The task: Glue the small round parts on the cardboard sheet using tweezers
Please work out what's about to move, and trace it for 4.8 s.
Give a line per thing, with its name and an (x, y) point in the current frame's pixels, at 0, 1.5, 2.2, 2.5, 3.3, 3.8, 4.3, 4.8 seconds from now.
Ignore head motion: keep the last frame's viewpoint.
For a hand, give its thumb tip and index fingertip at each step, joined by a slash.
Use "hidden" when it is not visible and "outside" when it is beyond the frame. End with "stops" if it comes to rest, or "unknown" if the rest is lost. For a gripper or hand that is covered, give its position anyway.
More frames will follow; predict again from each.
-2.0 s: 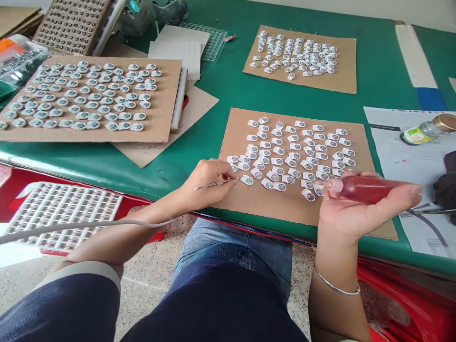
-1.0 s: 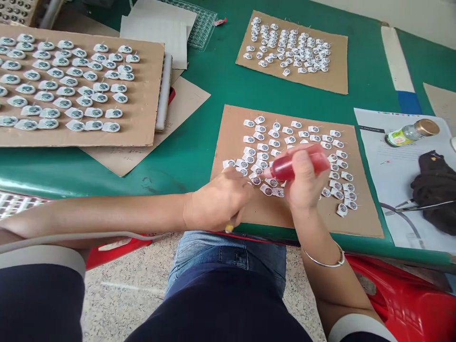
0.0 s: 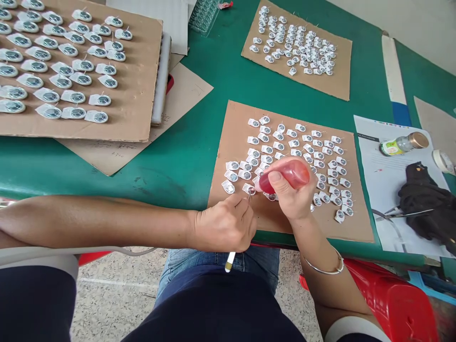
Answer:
red glue squeeze bottle: (284, 177) (291, 175) (305, 208) (301, 202) (297, 202) stops
metal tweezers: (236, 237) (234, 205) (231, 175) (232, 176) (232, 175) (232, 173) stops
left hand: (254, 221)/(244, 221) (244, 199)/(241, 206) (243, 187)/(245, 191) (244, 188)/(245, 191) (246, 188)/(245, 191) (244, 188)/(245, 190) stops
right hand: (268, 174)/(273, 169) (272, 173)/(280, 170) (296, 201)/(303, 193) (289, 196)/(296, 189) (282, 195)/(291, 191) stops

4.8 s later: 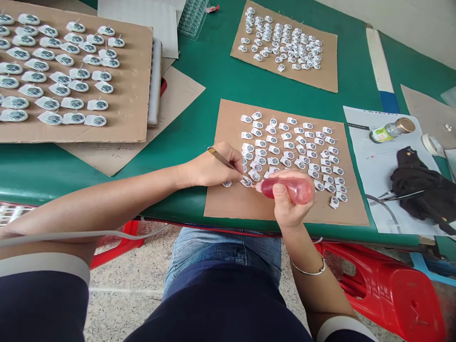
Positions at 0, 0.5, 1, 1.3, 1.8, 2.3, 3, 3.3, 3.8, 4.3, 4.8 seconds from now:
red glue squeeze bottle: (286, 190) (283, 189) (316, 179) (363, 118) (302, 130) (296, 133) (264, 147) (264, 147) (263, 146) (265, 143) (267, 143)
metal tweezers: (227, 163) (227, 163) (228, 161) (225, 141) (216, 178) (219, 181) (226, 207) stops
left hand: (241, 179)/(241, 179) (241, 179)/(242, 179) (243, 178)/(242, 176) (241, 155)/(242, 156) (234, 172)/(235, 178) (233, 175)/(236, 180) (240, 188)/(234, 192) stops
right hand: (273, 184)/(280, 178) (271, 185)/(277, 178) (332, 173)/(316, 166) (378, 102)/(338, 106) (308, 116)/(293, 125) (295, 120)/(286, 127) (248, 145)/(255, 143) (245, 146)/(254, 144) (246, 144)/(253, 143) (248, 140)/(256, 141) (250, 139)/(260, 140)

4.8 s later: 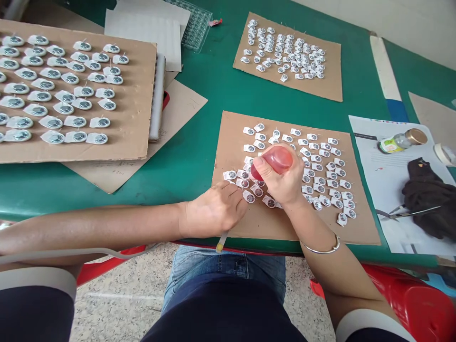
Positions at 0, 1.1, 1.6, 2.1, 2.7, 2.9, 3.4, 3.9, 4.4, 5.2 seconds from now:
red glue squeeze bottle: (271, 162) (288, 195) (276, 192) (277, 192) (280, 191) (280, 190) (280, 190) (282, 190) stops
metal tweezers: (228, 224) (222, 168) (221, 167) (219, 166) stops
left hand: (241, 205)/(238, 208) (236, 183)/(234, 183) stops
right hand: (254, 159)/(264, 159) (277, 189)/(283, 182) (263, 186)/(271, 181) (264, 186)/(270, 183) (268, 184)/(274, 181) (269, 184)/(276, 180) (269, 184)/(276, 180) (271, 183)/(276, 179) stops

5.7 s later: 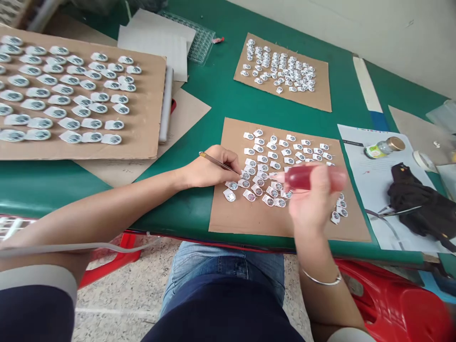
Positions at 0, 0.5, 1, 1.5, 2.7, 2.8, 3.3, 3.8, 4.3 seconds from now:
red glue squeeze bottle: (311, 178) (300, 138) (289, 148) (284, 151) (255, 158) (254, 157) (254, 156) (255, 156) (258, 155)
metal tweezers: (220, 164) (205, 175) (207, 178) (208, 184) (219, 211) stops
left hand: (240, 178)/(239, 177) (225, 171)/(225, 173) (220, 176)/(221, 179) (224, 181)/(228, 184) (228, 192)/(224, 198) stops
right hand: (318, 167)/(306, 168) (306, 122)/(297, 131) (289, 136)/(283, 143) (282, 141)/(279, 145) (241, 154)/(248, 153) (240, 155)/(247, 154) (241, 154)/(248, 153) (242, 151)/(249, 152) (245, 149)/(251, 151)

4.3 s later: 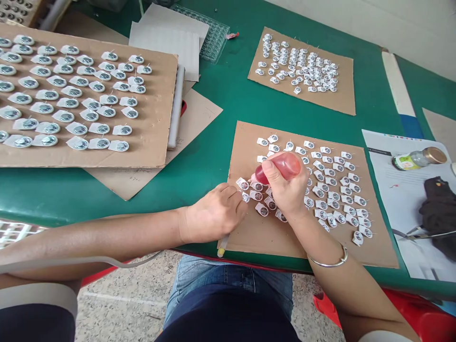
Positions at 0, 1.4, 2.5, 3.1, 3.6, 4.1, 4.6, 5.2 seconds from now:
red glue squeeze bottle: (277, 169) (283, 177) (280, 178) (278, 179) (277, 179) (275, 180) (315, 171) (306, 176)
metal tweezers: (229, 228) (220, 203) (219, 200) (218, 196) (217, 190) (218, 189) (211, 186) (218, 210)
left hand: (239, 207)/(235, 213) (240, 196)/(240, 200) (237, 194)/(238, 199) (232, 193)/(239, 198) (231, 190)/(237, 194) (231, 189)/(237, 195) (233, 187)/(236, 190) (234, 207)/(241, 211)
right hand: (263, 162)/(269, 163) (266, 171)/(273, 171) (264, 173)/(270, 171) (264, 174)/(268, 173) (262, 175)/(267, 174) (259, 176)/(266, 174) (317, 158)/(303, 165) (302, 167)/(298, 168)

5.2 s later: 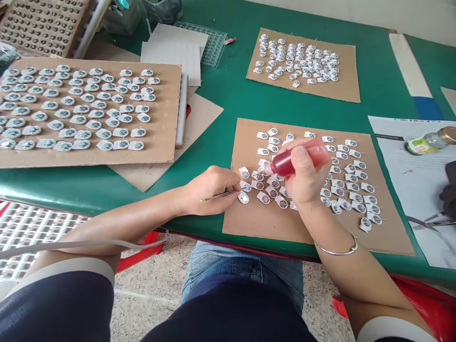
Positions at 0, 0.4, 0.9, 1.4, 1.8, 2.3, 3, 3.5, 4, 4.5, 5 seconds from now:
red glue squeeze bottle: (296, 159) (292, 161) (271, 168) (268, 169) (268, 168) (269, 167) (272, 166) (273, 167) (273, 170) stops
metal tweezers: (219, 196) (221, 198) (230, 228) (230, 230) (230, 229) (230, 229) (227, 224) (223, 217) (222, 210) (221, 205) (220, 199)
left hand: (234, 193)/(241, 196) (236, 194)/(238, 200) (245, 210)/(236, 215) (245, 210)/(235, 215) (245, 209)/(235, 216) (243, 208)/(235, 214) (242, 205)/(233, 212) (236, 200)/(232, 208) (239, 197)/(235, 205) (239, 197)/(239, 201) (236, 194)/(238, 198)
right hand: (291, 149)/(289, 152) (284, 154)/(283, 154) (254, 167)/(259, 167) (250, 168)/(258, 168) (251, 166)/(260, 166) (253, 164)/(260, 164) (254, 164)/(262, 164) (254, 168)/(263, 166) (251, 173)/(263, 171) (255, 170)/(265, 169) (253, 174)/(262, 169)

